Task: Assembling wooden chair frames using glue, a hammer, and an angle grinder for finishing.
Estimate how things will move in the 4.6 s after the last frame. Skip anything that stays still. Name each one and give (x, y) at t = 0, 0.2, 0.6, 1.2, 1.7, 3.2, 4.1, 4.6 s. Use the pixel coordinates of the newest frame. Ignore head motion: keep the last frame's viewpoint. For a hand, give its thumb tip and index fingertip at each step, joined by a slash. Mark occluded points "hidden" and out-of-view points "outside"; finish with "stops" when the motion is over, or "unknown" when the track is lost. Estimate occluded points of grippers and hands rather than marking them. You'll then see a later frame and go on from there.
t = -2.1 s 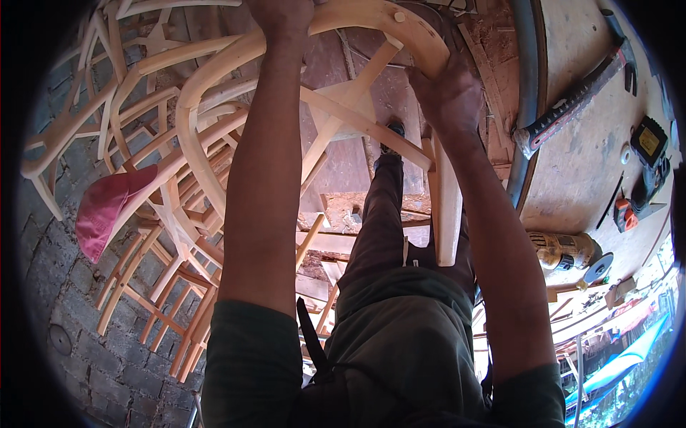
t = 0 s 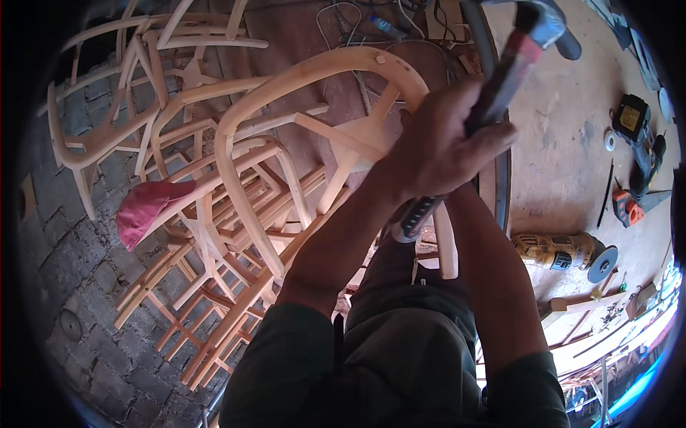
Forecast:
claw hammer with red and black handle: (495, 96) (331, 97) (333, 97) (342, 93) (326, 87) (338, 90) (341, 90) (335, 91)
left hand: (491, 116)/(482, 94) (338, 127)/(321, 85) (333, 126)/(330, 89) (342, 129)/(342, 89) (332, 120)/(326, 79) (337, 127)/(339, 86) (337, 125)/(342, 84) (334, 129)/(336, 88)

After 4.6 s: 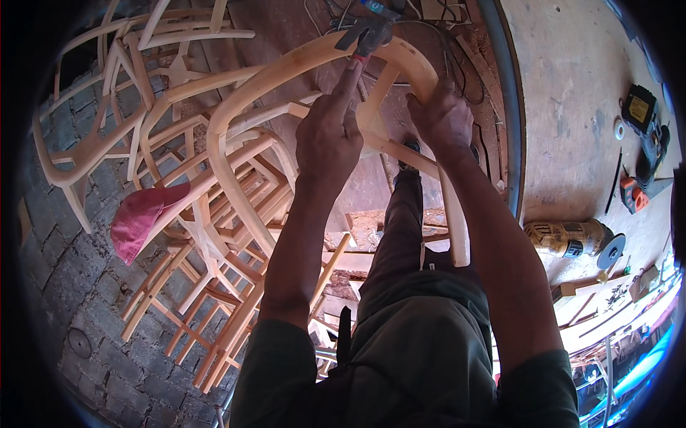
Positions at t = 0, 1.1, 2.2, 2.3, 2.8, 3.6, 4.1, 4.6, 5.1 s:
claw hammer with red and black handle: (353, 70) (353, 64) (341, 76) (351, 72) (355, 65) (362, 75) (353, 72) (345, 78) (360, 126)
left hand: (351, 111)/(356, 66) (354, 105)/(352, 59) (349, 109)/(348, 66) (351, 109)/(351, 67) (356, 102)/(355, 60) (355, 109)/(360, 61) (351, 110)/(351, 69) (346, 109)/(344, 67) (379, 127)/(367, 96)

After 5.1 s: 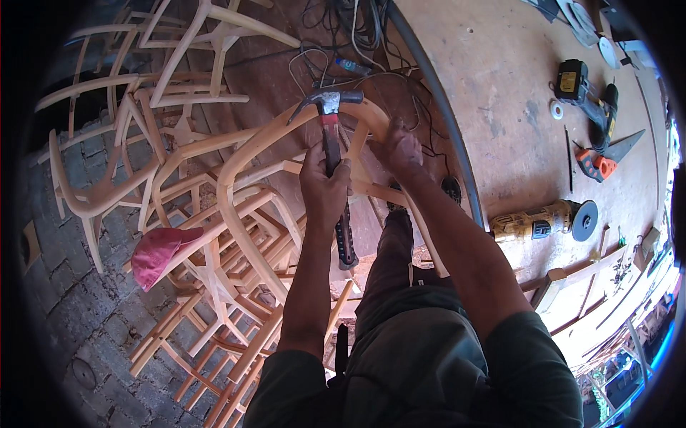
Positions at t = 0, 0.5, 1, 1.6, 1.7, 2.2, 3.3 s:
claw hammer with red and black handle: (334, 166) (459, 97) (491, 105) stops
yellow angle grinder: (541, 223) (541, 223) (547, 217) (546, 239) (530, 211) (375, 213) (323, 151)
left hand: (349, 164)/(338, 142) (474, 84)/(470, 81) (519, 223)/(531, 197) (525, 286)/(524, 226) (532, 273)/(511, 211) (410, 247)/(399, 211) (350, 161)/(331, 140)
right hand: (371, 146)/(395, 122) (430, 281)/(433, 265) (465, 278)/(466, 265) (474, 284)/(482, 257) (472, 274)/(485, 251) (393, 275)/(411, 237) (336, 221)/(350, 171)

